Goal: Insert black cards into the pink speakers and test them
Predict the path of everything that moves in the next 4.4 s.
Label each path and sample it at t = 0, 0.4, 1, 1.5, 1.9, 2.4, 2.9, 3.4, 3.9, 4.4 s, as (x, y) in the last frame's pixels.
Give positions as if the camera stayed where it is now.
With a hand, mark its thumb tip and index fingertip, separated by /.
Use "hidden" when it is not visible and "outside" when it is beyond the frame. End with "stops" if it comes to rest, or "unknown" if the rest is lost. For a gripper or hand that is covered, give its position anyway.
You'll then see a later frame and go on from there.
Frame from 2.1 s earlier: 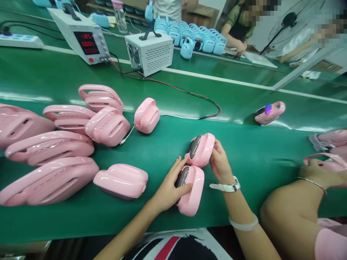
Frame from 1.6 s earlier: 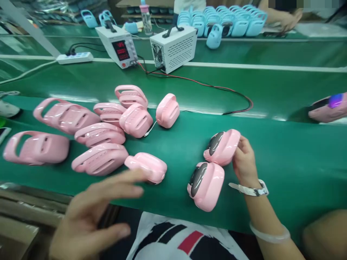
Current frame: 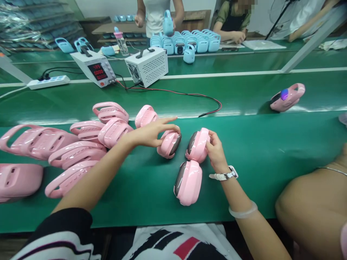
pink speaker with handle: (198, 145) (206, 138) (218, 126) (220, 123) stops
pink speaker with handle: (188, 182) (188, 182) (188, 182) (195, 146) (196, 133) stops
pink speaker with handle: (169, 143) (138, 174) (152, 174) (156, 171) (179, 176) (174, 178) stops
small black memory card: hidden hidden hidden hidden hidden (223, 178) (187, 173) (186, 172) (186, 175) (186, 175)
left hand: (164, 142)/(178, 135) (140, 170)/(137, 174) (151, 173)/(151, 172) (161, 163)/(160, 164) (187, 166)/(183, 174) (173, 166)/(178, 161) (176, 169)/(179, 164) (175, 171)/(175, 164) (175, 170)/(178, 163) (177, 170)/(178, 164)

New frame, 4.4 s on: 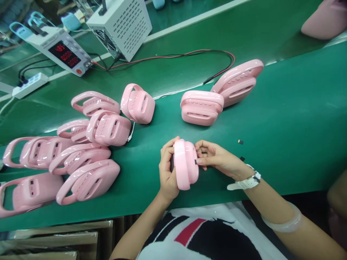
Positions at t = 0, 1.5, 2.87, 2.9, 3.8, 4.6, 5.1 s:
pink speaker with handle: (185, 164) (184, 167) (211, 141) stops
pink speaker with handle: (138, 104) (139, 106) (171, 174) (172, 175) (177, 184) stops
small black memory card: (240, 142) (240, 142) (182, 189) (179, 187) hidden (186, 187) (186, 187)
left hand: (183, 159)/(184, 152) (132, 97)/(129, 98) (169, 168)/(170, 152) (169, 168)/(171, 153) (172, 178)/(174, 162) stops
right hand: (194, 163)/(196, 152) (188, 192)/(178, 136) (181, 193)/(194, 193) (180, 191)/(192, 191) (178, 196)/(195, 187) (185, 191)/(189, 192) (187, 187)/(193, 180)

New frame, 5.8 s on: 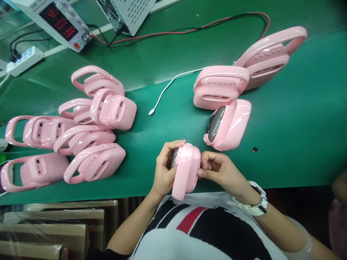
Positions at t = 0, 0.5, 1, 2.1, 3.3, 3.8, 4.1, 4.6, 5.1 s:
pink speaker with handle: (185, 170) (183, 172) (190, 127) (181, 176) (195, 124) (197, 117) (197, 115) (195, 121) (195, 121)
pink speaker with handle: (114, 110) (114, 110) (114, 110) (114, 110) (114, 110) (111, 117) (107, 123) (177, 182) (180, 171)
small black memory card: (198, 173) (196, 175) hidden (188, 191) hidden hidden hidden hidden hidden
small black memory card: (255, 149) (255, 149) (255, 149) (255, 149) (259, 154) hidden hidden hidden (194, 174)
left hand: (186, 160)/(185, 147) (188, 170)/(178, 149) (195, 124)/(187, 106) (167, 183)/(169, 148) (197, 120)/(189, 101) (196, 119)/(197, 107) (195, 121)/(194, 106) (147, 171)/(145, 148) (179, 183)/(171, 153)
right hand: (193, 175)/(207, 170) (251, 156)/(251, 150) (254, 151)/(250, 147) (186, 189)/(185, 145) (263, 158)/(263, 159) (62, 111)/(77, 117) (16, 133)/(46, 138) outside/(191, 251) (197, 170)/(199, 170)

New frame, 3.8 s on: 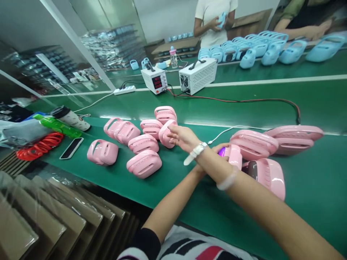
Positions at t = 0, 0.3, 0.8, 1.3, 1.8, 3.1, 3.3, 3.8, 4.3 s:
pink speaker with handle: (168, 134) (167, 137) (205, 205) (203, 202) (211, 201) (211, 209) stops
left hand: (234, 157)/(235, 149) (232, 158)/(232, 147) (191, 179)/(190, 163) (212, 203)/(207, 176) (222, 199)/(218, 173) (214, 185)/(219, 179) (217, 187)/(219, 178) (225, 199)/(223, 178) (228, 199)/(225, 178)
right hand: (166, 125)/(170, 130) (156, 129)/(163, 135) outside/(227, 256) (230, 199)/(230, 202) (231, 199)/(244, 210) (229, 208)/(241, 211) (228, 208)/(239, 211) (230, 204)/(239, 210) (230, 206)/(239, 212)

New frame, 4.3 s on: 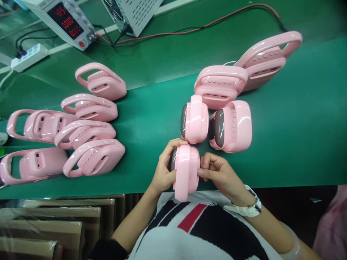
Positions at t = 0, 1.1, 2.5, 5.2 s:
pink speaker with handle: (195, 120) (195, 120) (195, 120) (185, 179)
right hand: (195, 172)/(207, 171) (195, 175)/(209, 172) (200, 172)/(196, 176) (198, 203)/(181, 136)

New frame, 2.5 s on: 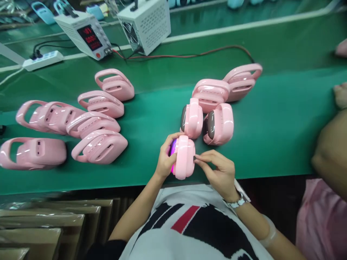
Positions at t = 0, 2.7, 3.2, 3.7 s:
pink speaker with handle: (192, 119) (185, 147) (190, 180) hidden
pink speaker with handle: (183, 157) (308, 26) stops
right hand: (195, 159)/(192, 160) (196, 150)/(187, 108) (206, 184)/(199, 138) (210, 148)/(204, 121)

